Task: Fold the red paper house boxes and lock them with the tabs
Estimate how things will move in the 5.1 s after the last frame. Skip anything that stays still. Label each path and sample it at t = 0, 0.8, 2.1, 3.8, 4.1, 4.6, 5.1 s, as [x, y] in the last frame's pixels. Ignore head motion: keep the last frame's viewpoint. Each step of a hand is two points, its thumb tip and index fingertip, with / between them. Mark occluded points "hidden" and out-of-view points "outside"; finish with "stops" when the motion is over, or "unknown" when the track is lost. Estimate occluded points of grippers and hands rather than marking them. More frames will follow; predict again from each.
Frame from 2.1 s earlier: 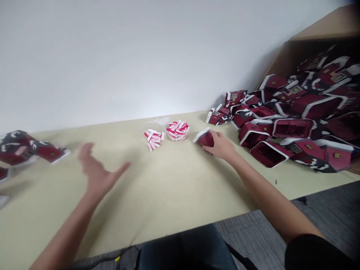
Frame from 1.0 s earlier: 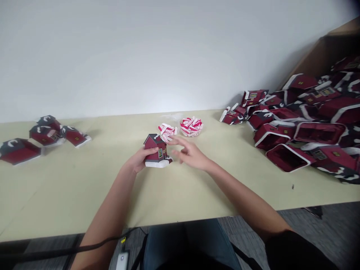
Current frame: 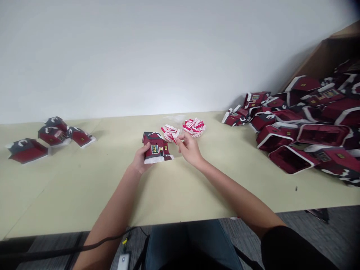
red house box: [156, 148] [167, 153] [168, 153] hidden hidden hidden hidden
red house box: [323, 134] [323, 134] [323, 134] [286, 136] [274, 137] [271, 139] [271, 139]
red and white striped tab: [178, 140] [178, 145] [177, 155] hidden hidden hidden hidden
left hand: [151, 141]/[159, 142] [172, 160]/[169, 146] [179, 166]/[167, 142] unknown
right hand: [176, 138]/[177, 141] [176, 150]/[178, 147] [176, 155]/[179, 156] [285, 134]/[298, 130] [275, 136]/[280, 131] [317, 117]/[325, 116] [330, 122]/[330, 117]

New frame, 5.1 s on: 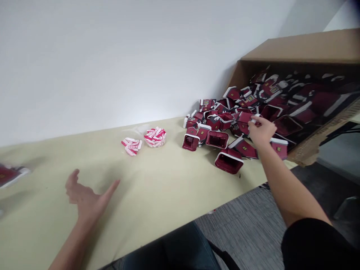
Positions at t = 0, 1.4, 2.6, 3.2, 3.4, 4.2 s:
red house box: [247, 122] [110, 168] [126, 175] stops
left hand: [119, 180]/[75, 169] [113, 170]/[99, 163] [124, 176]/[121, 166] [127, 183]/[123, 166] [128, 182]/[123, 167] [124, 177]/[123, 166]

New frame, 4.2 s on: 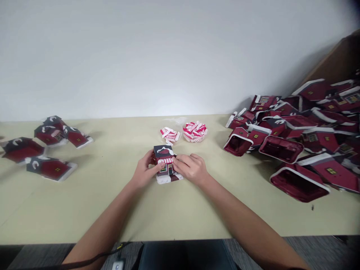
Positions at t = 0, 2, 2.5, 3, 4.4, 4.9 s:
red house box: [166, 164] hidden hidden [47, 157] stops
red house box: [238, 142] [238, 142] [238, 142] [238, 142] [180, 161] [183, 164]
red and white striped tab: [165, 160] hidden hidden [46, 157] stops
right hand: [174, 162]/[172, 163] [176, 157]/[184, 144] [181, 151]/[189, 143] [187, 149]/[189, 142] [184, 150]/[188, 142] [187, 149]/[186, 145]

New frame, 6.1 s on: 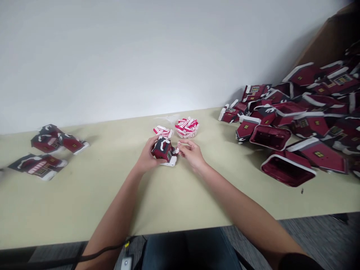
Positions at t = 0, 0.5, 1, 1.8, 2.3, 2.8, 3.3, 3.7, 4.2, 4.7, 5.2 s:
red house box: [164, 151] [164, 150] [165, 150] [168, 151] [168, 150] [167, 150] [167, 152] [167, 151] [162, 154] [160, 159] [135, 159]
red and white striped tab: [177, 149] [173, 153] [171, 153] [172, 153] [172, 153] [171, 153] [171, 154] [171, 154] [161, 157] [157, 163] hidden
left hand: [168, 161]/[161, 135] [168, 156]/[161, 138] [167, 157]/[163, 137] [173, 159]/[166, 140] [172, 158]/[166, 140] [171, 158]/[165, 140] [173, 162]/[165, 140] [173, 160]/[165, 140] [164, 162]/[159, 138] [158, 167]/[151, 136] [128, 161]/[131, 148]
right hand: [175, 143]/[179, 142] [173, 147]/[177, 146] [171, 149]/[175, 149] [170, 148]/[176, 150] [171, 150]/[174, 152] [170, 151]/[174, 152] [169, 151]/[174, 152] [170, 149]/[174, 152] [167, 159]/[172, 143] [162, 168]/[164, 147] [168, 158]/[173, 138]

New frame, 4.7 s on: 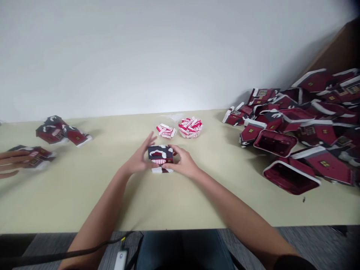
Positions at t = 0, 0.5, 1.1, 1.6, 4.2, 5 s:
red house box: [161, 157] [137, 156] [86, 142] stops
red house box: [291, 175] [291, 175] [291, 175] [291, 175] [164, 142] [169, 148]
red and white striped tab: hidden hidden hidden hidden [190, 138] [180, 143]
left hand: [160, 165]/[154, 134] [129, 158]/[134, 144] [136, 136]/[137, 123] [192, 127]/[192, 130] [165, 141]/[164, 138] unknown
right hand: [163, 167]/[166, 145] [170, 156]/[176, 136] [181, 146]/[185, 133] [195, 139]/[198, 131] [190, 139]/[186, 136] [180, 146]/[179, 141]

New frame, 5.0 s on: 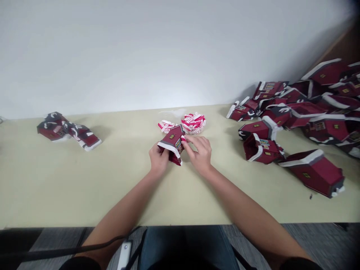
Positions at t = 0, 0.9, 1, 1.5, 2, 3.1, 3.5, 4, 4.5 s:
red house box: [172, 144] [173, 146] [173, 147] [174, 148] [176, 145] [183, 150] [168, 157] [121, 156] [46, 155]
red house box: [263, 149] [263, 149] [263, 149] [263, 149] [263, 149] [263, 149] [263, 149] [256, 148] [196, 157]
red and white striped tab: [183, 139] [183, 139] [182, 138] [181, 138] [182, 135] [180, 152] [166, 159] [121, 157] [49, 154]
right hand: [183, 142]/[182, 137] [184, 141]/[182, 138] [185, 141]/[181, 138] [184, 140]/[180, 137] [184, 137]/[189, 125] [179, 156]/[184, 139] [176, 163]/[179, 133] [244, 140]/[255, 139] [196, 160]/[196, 155]

